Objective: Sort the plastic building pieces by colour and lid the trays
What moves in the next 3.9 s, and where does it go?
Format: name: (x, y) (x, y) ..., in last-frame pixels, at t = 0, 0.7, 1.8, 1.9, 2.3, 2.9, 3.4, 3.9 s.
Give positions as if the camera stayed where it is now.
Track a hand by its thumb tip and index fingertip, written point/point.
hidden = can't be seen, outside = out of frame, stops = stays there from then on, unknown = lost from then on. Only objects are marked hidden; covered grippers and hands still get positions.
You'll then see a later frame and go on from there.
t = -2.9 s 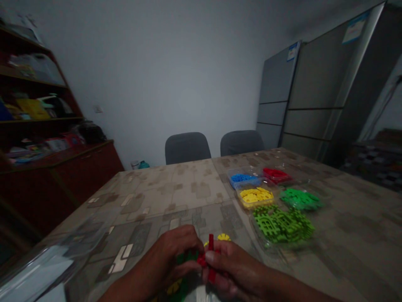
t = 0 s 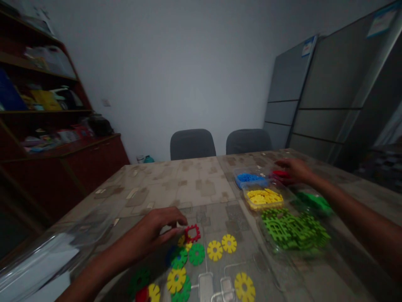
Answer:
yellow snowflake disc: (244, 287) (244, 287) (246, 294) (247, 296) (243, 263) hidden hidden hidden
left hand: (181, 230)/(186, 230) (177, 259)/(190, 248) (175, 258)/(187, 245) (176, 259)/(189, 245) (176, 261)/(190, 244) (177, 265)/(192, 244) (166, 270)/(176, 250) (173, 274)/(177, 258)

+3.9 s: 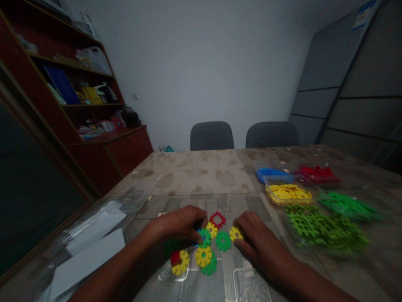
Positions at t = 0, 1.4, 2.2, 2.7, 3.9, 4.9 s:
yellow snowflake disc: (236, 235) hidden hidden (244, 239) stops
yellow snowflake disc: (203, 256) (203, 256) (196, 234) stops
green snowflake disc: (223, 241) (214, 252) (218, 259) (211, 272) (324, 175) hidden
green snowflake disc: (205, 239) (205, 247) (211, 260) (209, 272) (323, 175) hidden
green snowflake disc: (209, 265) (209, 265) (209, 265) (209, 274) (326, 175) hidden
left hand: (199, 244)/(202, 233) (194, 245)/(199, 232) (201, 247)/(200, 230) (197, 239)/(198, 227) (196, 238)/(198, 226) (190, 221)/(195, 212)
right hand: (238, 241)/(235, 236) (223, 258)/(213, 250) (228, 265)/(224, 259) (214, 287)/(209, 261) (316, 175)/(315, 173) (260, 264)/(239, 242)

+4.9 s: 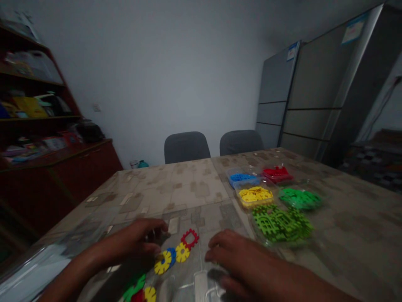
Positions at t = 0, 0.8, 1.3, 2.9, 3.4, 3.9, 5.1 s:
small red cube piece: (138, 297) (138, 297) (144, 275) (148, 264) stops
blue snowflake disc: (170, 256) (170, 256) (171, 254) hidden (180, 251) stops
yellow snowflake disc: (218, 253) (218, 253) (218, 253) (218, 253) (216, 256) (216, 258) (242, 190)
yellow snowflake disc: (163, 262) (163, 262) (163, 262) (168, 287) (211, 257) (213, 258) (240, 190)
yellow snowflake disc: (149, 295) (149, 295) (149, 295) (149, 295) outside outside (242, 191)
left hand: (158, 249)/(165, 236) outside/(156, 274) (143, 286)/(149, 279) outside/(143, 279) outside/(155, 297) (173, 301)/outside (168, 265)/(167, 274)
right hand: (229, 279)/(208, 260) (179, 274)/(172, 245) (175, 256)/(178, 262) (178, 297)/(172, 277) (222, 255)/(210, 249) (224, 270)/(215, 252) (239, 191)/(235, 183)

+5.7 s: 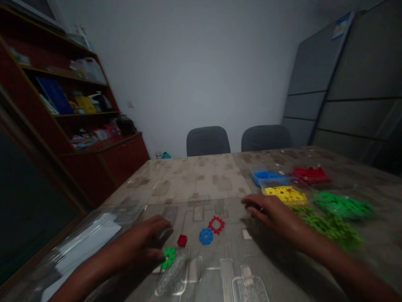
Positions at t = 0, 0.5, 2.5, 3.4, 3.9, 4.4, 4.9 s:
red toothed square frame piece: (217, 225) (217, 225) (217, 225) (217, 225) (217, 225) (213, 227) (226, 261)
small red cube piece: (182, 241) (182, 241) (182, 241) (182, 241) (188, 245) (190, 244) (205, 245)
green snowflake disc: (167, 258) (168, 256) (259, 206) hidden hidden hidden hidden
left hand: (161, 250)/(171, 230) (157, 266)/(164, 252) (202, 248)/(198, 256) (180, 257)/(189, 230) (184, 254)/(189, 250) (189, 251)/(190, 248) (207, 251)/(202, 250)
right hand: (251, 208)/(241, 206) (210, 244)/(206, 235) (265, 207)/(271, 220) (315, 182)/(306, 185) (251, 254)/(246, 263) (214, 233)/(213, 224) (225, 243)/(215, 236)

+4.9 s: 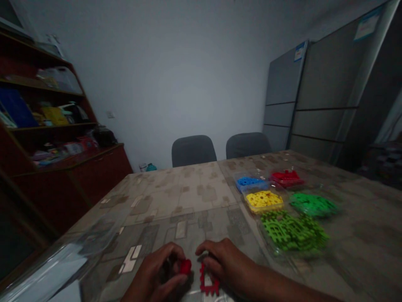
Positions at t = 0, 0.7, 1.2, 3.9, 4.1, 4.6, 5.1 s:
red toothed square frame piece: (209, 281) (268, 200) hidden hidden hidden hidden hidden
small red cube piece: (185, 267) (259, 187) hidden hidden hidden hidden hidden
clear plastic lid with red and white label: hidden hidden hidden (163, 267) (226, 264) (268, 294) (260, 279)
left hand: (188, 274)/(183, 272) (197, 268)/(196, 265) (197, 268)/(195, 272) (143, 241)/(147, 244) (219, 234)/(211, 237) (268, 286)/(257, 292) (240, 279)/(233, 270)
right hand: (208, 261)/(197, 254) (264, 193)/(261, 195) (289, 163)/(288, 164) (308, 207)/(301, 206) (295, 223)/(285, 223) (285, 300)/(264, 275) (283, 272)/(267, 250)

